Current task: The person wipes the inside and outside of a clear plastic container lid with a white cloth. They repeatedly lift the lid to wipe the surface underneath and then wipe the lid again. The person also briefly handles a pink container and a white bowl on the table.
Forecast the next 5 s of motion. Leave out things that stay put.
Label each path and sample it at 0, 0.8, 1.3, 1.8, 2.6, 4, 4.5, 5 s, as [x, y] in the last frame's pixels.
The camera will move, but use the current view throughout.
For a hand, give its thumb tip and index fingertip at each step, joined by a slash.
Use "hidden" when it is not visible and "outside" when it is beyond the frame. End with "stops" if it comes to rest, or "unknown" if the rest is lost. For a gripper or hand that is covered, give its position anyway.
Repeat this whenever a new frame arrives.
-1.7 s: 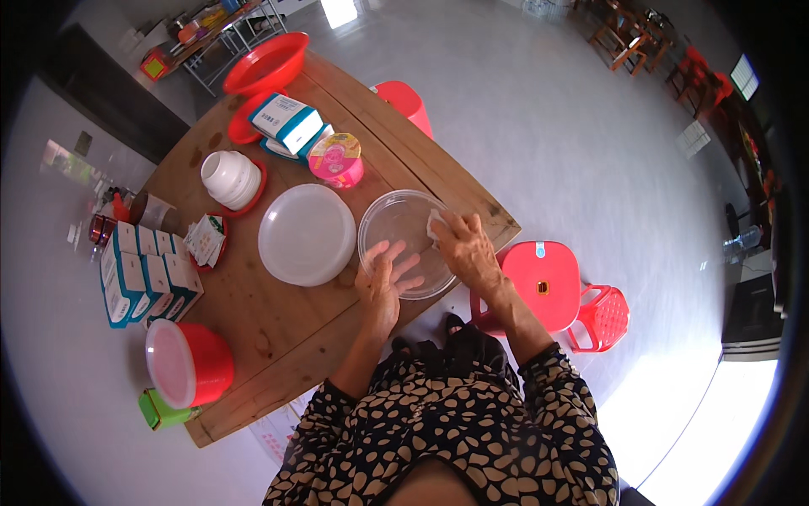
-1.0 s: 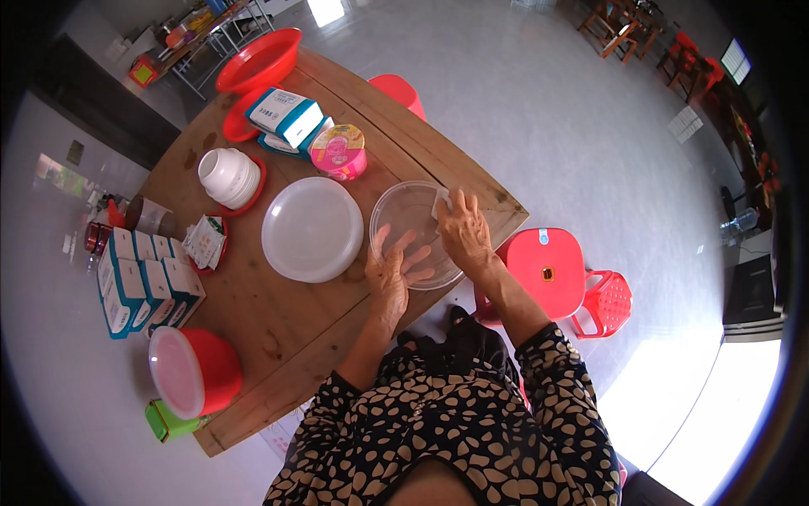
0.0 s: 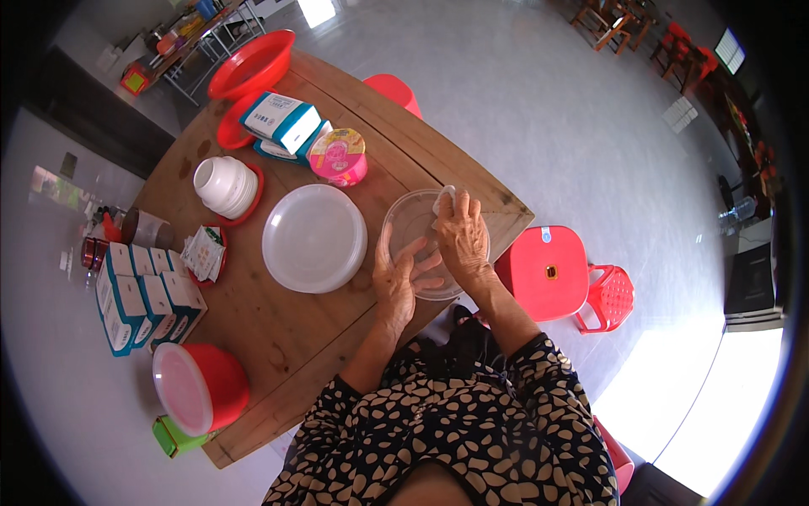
small white cloth: [444, 201] [401, 223] [400, 222] [384, 236] [431, 215] [422, 281] [431, 269] [439, 257]
left hand: [413, 250]/[387, 228] [414, 263]/[388, 225] [370, 246]/[387, 221] [358, 250]/[390, 230] [379, 251]/[380, 224] [389, 250]/[385, 224] stops
right hand: [445, 221]/[450, 197] [412, 250]/[400, 223] [406, 244]/[392, 219] [392, 256]/[380, 228] [434, 236]/[432, 209] [436, 299]/[417, 288] [467, 266]/[468, 255] [431, 295]/[415, 287]

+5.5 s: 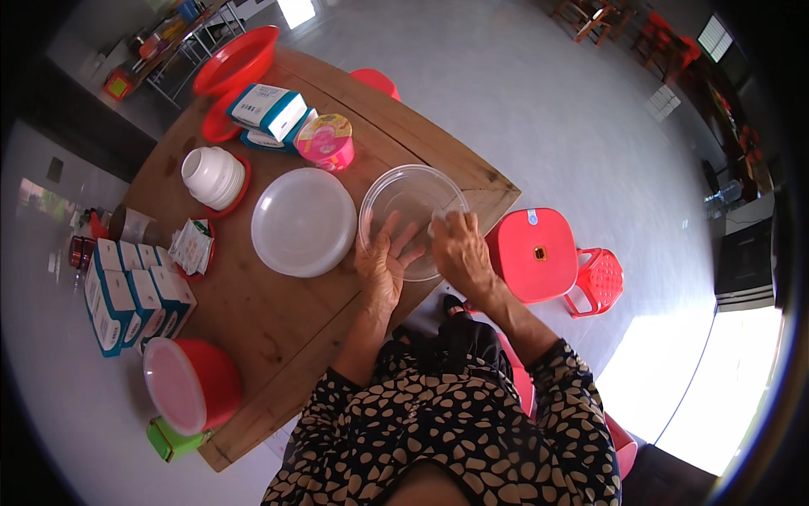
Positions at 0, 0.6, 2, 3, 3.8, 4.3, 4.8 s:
clear round plastic lid: [415, 223] [414, 223] [423, 233] [419, 228] [441, 225] [425, 215] [414, 227]
small white cloth: [436, 224] [435, 198] [403, 192] [389, 220] [447, 198] [505, 176] [433, 166]
left hand: [382, 234]/[369, 211] [384, 232]/[365, 209] [388, 233]/[373, 210] [365, 228]/[370, 204] [424, 267]/[390, 215] [420, 243]/[414, 213] [421, 264]/[404, 216]
right hand: [441, 243]/[437, 227] [443, 213]/[435, 194] [411, 198]/[403, 187] [393, 229]/[390, 214] [462, 275]/[449, 260] [491, 199]/[505, 163] [429, 196]/[420, 166]

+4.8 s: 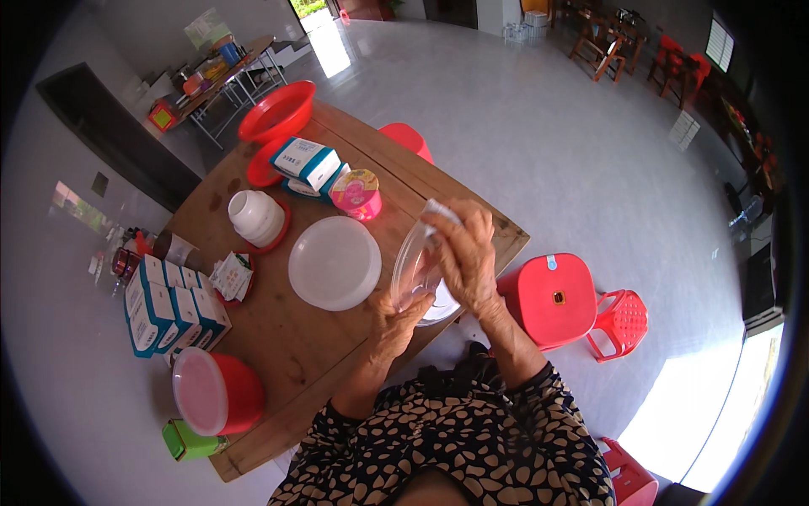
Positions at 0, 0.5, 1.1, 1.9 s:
clear round plastic lid: [427, 268] [431, 260] [412, 262] [408, 267]
small white cloth: [439, 215] [386, 283] [427, 230] [399, 281]
left hand: [433, 300]/[419, 258] [411, 305]/[397, 275] [403, 302]/[382, 256] [343, 289]/[374, 255]
right hand: [437, 241]/[427, 215] [389, 313]/[374, 290] [412, 266]/[409, 230] [398, 312]/[388, 281]

